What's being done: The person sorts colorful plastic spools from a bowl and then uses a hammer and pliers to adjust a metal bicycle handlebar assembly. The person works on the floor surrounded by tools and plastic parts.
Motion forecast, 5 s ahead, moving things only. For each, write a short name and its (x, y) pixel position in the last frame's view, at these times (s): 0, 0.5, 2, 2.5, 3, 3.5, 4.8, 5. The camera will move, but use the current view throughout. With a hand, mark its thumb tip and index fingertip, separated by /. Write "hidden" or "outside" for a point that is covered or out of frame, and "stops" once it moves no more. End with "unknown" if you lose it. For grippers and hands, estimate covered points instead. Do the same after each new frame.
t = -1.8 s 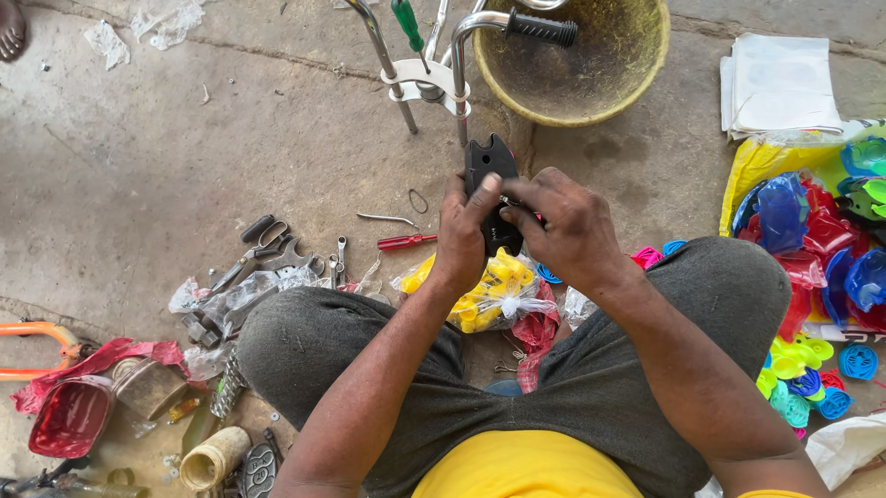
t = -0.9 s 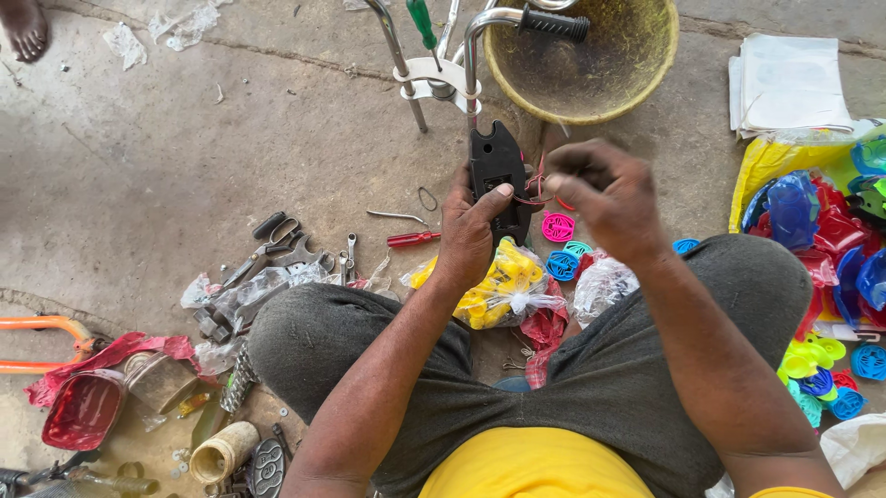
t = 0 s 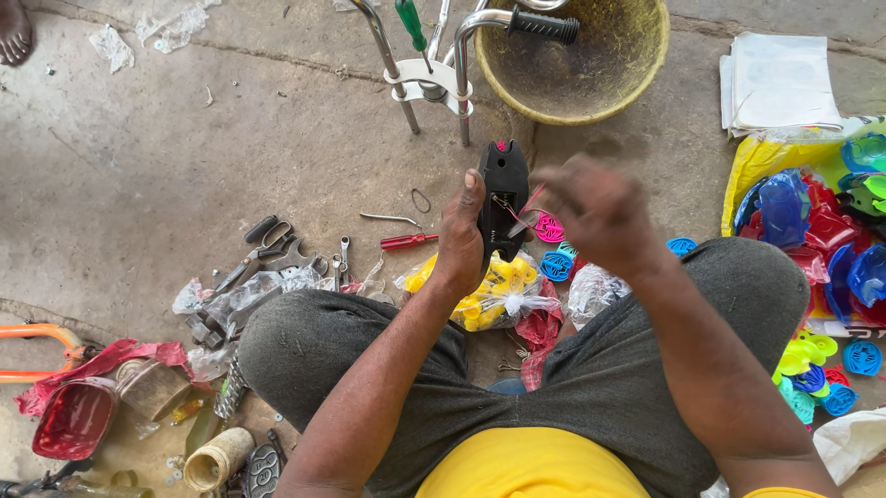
black plastic battery housing with red wire: (504, 198) (506, 192) (501, 195) (493, 189) (494, 182) (497, 186) outside outside
small black battery cover: (523, 224) hidden (510, 200) (487, 203) (496, 203) (517, 190) outside (846, 402)
left hand: (467, 176)/(509, 183) (516, 213)/(506, 164) (486, 203)/(498, 169) (480, 215)/(484, 165) (481, 210)/(487, 159) (464, 177)/(487, 163) (885, 335)/outside (843, 330)/(864, 336)
right hand: (543, 187)/(538, 174) (543, 191)/(542, 171) (525, 211)/(524, 198) (508, 237)/(499, 199) (507, 223)/(516, 198) (544, 189)/(543, 163) outside (868, 415)/(879, 411)

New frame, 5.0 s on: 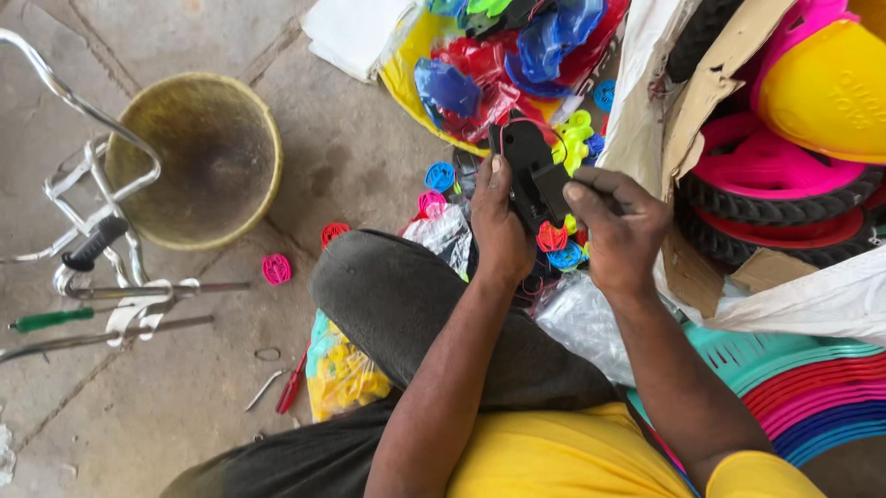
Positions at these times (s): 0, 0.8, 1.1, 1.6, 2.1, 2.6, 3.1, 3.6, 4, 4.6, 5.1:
black plastic battery housing with red wire: (530, 172) (517, 169) (513, 167) (515, 168) (526, 158) (537, 181) (502, 173) stops
small black battery cover: (555, 190) (528, 184) (524, 187) (521, 185) hidden hidden hidden hidden hidden hidden hidden
knotted clear bag for yellow and teal parts: (343, 371) (343, 371) (343, 371) (343, 371) (343, 371) (343, 371) (343, 371) (343, 371) (343, 371) (297, 339) (301, 340)
bunch of yellow and teal plastic parts and metal fasteners: (343, 373) (343, 373) (343, 373) (343, 373) (343, 373) (343, 373) (343, 373) (343, 373) (343, 373) (296, 342) (301, 344)
crumpled red plastic bag: (439, 321) (439, 321) (439, 321) (439, 321) (439, 321) (439, 321) (439, 321) (439, 321) (439, 321) (439, 321) (418, 311)
left hand: (495, 155)/(519, 135) (475, 160)/(511, 141) (468, 159)/(507, 138) (472, 154)/(507, 139) (506, 146)/(523, 131) (499, 151)/(483, 135) (440, 360)/(440, 347) (529, 426)/(535, 420) (537, 438)/(542, 429) (374, 314)/(356, 302) (363, 299)/(359, 309)
right hand: (571, 184)/(576, 171) (542, 177)/(550, 171) (539, 180)/(546, 177) (541, 184)/(542, 171) (544, 185)/(548, 146) (553, 189)/(555, 172) (453, 139)/(454, 124) (352, 211)/(349, 199) (438, 196)/(438, 185) (256, 286)/(244, 264) (393, 278)/(390, 271)

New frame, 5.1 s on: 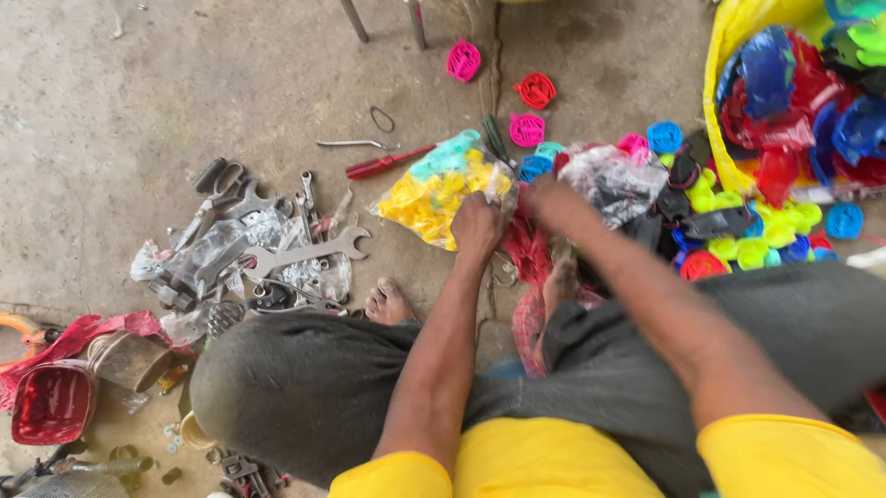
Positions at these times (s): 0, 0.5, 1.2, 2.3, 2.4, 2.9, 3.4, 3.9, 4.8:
knotted clear bag for yellow and teal parts: (440, 191) (430, 190) (440, 234) (407, 274) (407, 274) (450, 294) (431, 267) (430, 248) (438, 256)
bunch of yellow and teal plastic parts and metal fasteners: (438, 194) (427, 190) (433, 236) (400, 278) (400, 278) (443, 302) (424, 269) (431, 252) (437, 263)
dirty yellow bowl: outside outside outside (540, 63) (518, 80) (546, 62) stops
pink plastic lattice disc: (464, 61) (464, 61) (471, 77) hidden hidden hidden hidden hidden hidden
pink plastic lattice disc: (526, 130) (712, 68) (706, 52) hidden hidden hidden hidden hidden hidden
teal plastic lattice disc: (550, 152) (704, 102) (712, 106) stops
crumpled clear plastic bag: (613, 181) (705, 181) (660, 174) stops
crumpled red plastic bag: (527, 256) (575, 241) (560, 255) stops
left hand: (499, 203)/(483, 204) (472, 198)/(458, 201) (477, 222)/(464, 225) outside outside (437, 222)/(434, 200) (450, 260)/(454, 241) (424, 205)/(420, 201) (435, 214)/(431, 218)
right hand: (534, 211)/(534, 201) (599, 218)/(599, 203) (472, 117)/(464, 85) (493, 154)/(492, 145) (467, 183)/(466, 167) (467, 229)/(462, 217) (485, 213)/(488, 193) (458, 186)/(456, 174) (466, 195)/(463, 185)

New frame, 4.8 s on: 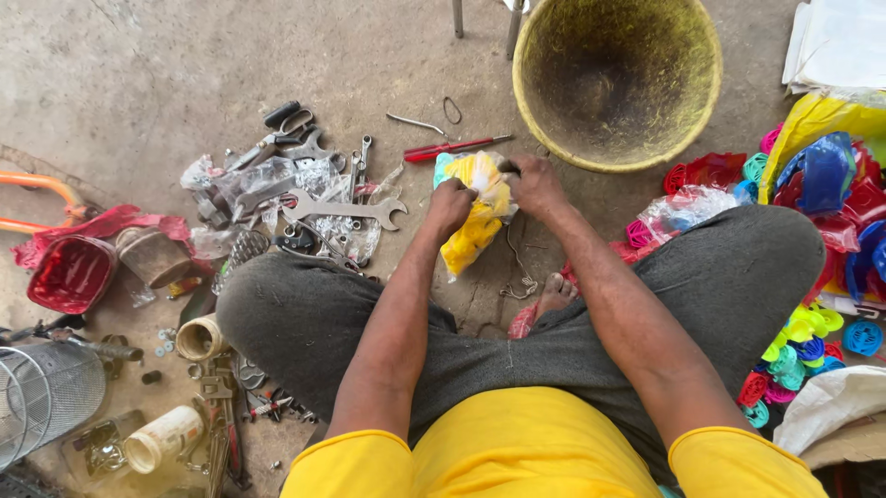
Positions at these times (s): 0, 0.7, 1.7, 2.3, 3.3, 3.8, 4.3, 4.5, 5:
knotted clear bag for yellow and teal parts: (473, 208) (474, 210) (492, 214) (525, 218) (550, 205) (528, 192) (533, 179) (531, 184) (531, 192)
bunch of yellow and teal plastic parts and metal fasteners: (471, 214) (474, 217) (491, 224) (526, 233) (552, 213) (540, 194) (531, 190) (528, 196) (530, 202)
dirty yellow bowl: (616, 75) (616, 75) (543, 188) (532, 184) stops
left hand: (473, 186)/(467, 190) (498, 186)/(491, 182) (491, 149)/(495, 153) (537, 187)/(538, 184) (509, 175)/(514, 178) (497, 142)/(503, 138) (479, 209)/(466, 189) (467, 207)/(466, 206) (478, 201)/(474, 182)
right hand: (508, 175)/(508, 166) (502, 178)/(508, 171) (504, 220)/(501, 206) (548, 160)/(551, 155) (556, 157)/(563, 149) (515, 215)/(544, 187) (583, 161)/(584, 171) (576, 159)/(579, 166) (567, 157)/(572, 157)

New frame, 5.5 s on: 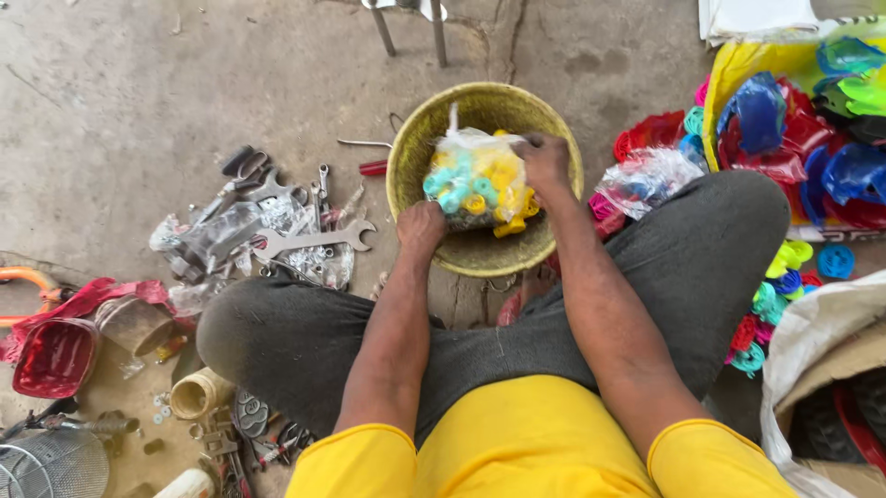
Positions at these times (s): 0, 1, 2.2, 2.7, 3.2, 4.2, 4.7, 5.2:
knotted clear bag for yellow and teal parts: (478, 180) (492, 149) (496, 170) (500, 215) (503, 195) (474, 176) (441, 159) outside
bunch of yellow and teal plastic parts and metal fasteners: (478, 191) (498, 199) (487, 207) (466, 189) (471, 191) (466, 208) stops
left hand: (436, 216)/(435, 217) (439, 171)/(437, 174) (454, 161)/(456, 154) (507, 268)/(503, 265) (454, 186)/(435, 146) (448, 153)/(450, 145) (446, 171)/(437, 169) (372, 138)/(372, 136)
right hand: (515, 147)/(515, 145) (548, 127)/(554, 126) (565, 151)/(575, 136) (490, 177)/(492, 166) (494, 164)/(501, 147) (478, 165)/(489, 121) (465, 186)/(456, 160) (561, 104)/(561, 96)

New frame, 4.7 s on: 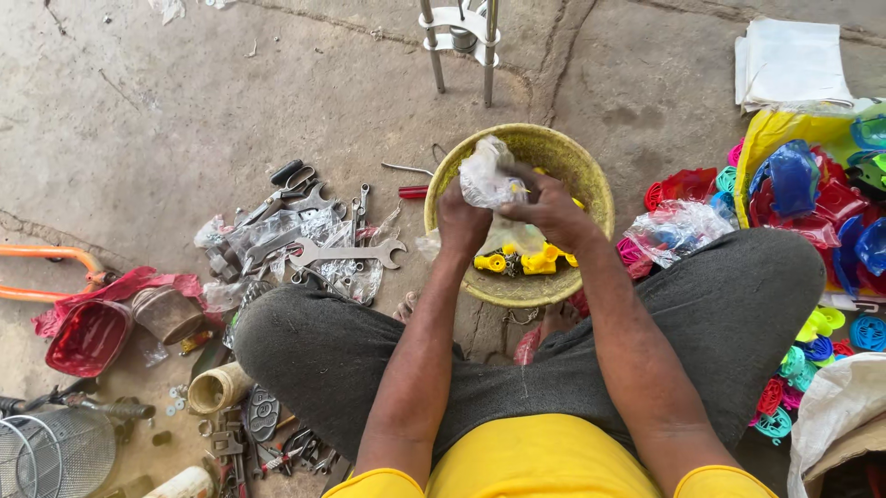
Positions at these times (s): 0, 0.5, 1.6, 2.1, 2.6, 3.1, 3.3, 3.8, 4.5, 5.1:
knotted clear bag for yellow and teal parts: (487, 180) (729, 52) (677, 33) stops
bunch of yellow and teal plastic parts and metal fasteners: (526, 238) (526, 238) (535, 219) (539, 208) (577, 173) (557, 135) stops
dirty yellow bowl: (519, 214) (519, 214) (527, 216) (527, 209) (571, 179) (540, 130) stops
chrome tricycle frame with handlebars: (461, 30) (461, 30) (461, 30) (461, 30) (461, 30) (461, 30) outside outside (362, 152) (359, 146)
green-handled screwdriver: hidden hidden hidden hidden outside outside outside outside (434, 148) (439, 110)
left hand: (495, 191)/(486, 188) (431, 152)/(431, 150) (451, 195)/(439, 195) (450, 236)/(441, 237) (531, 263)/(525, 261) (438, 67)/(456, 78) (427, 43)/(452, 49) (405, 41)/(417, 41) (398, 209)/(419, 176) (409, 198)/(425, 171)
right hand: (512, 208)/(507, 182) (609, 142)/(610, 135) (554, 235)/(552, 230) (503, 236)/(502, 232) (556, 209)/(560, 197) (552, 170)/(558, 151) (526, 168)/(534, 150) (513, 156)/(520, 137) (428, 180)/(421, 166) (395, 152)/(407, 137)

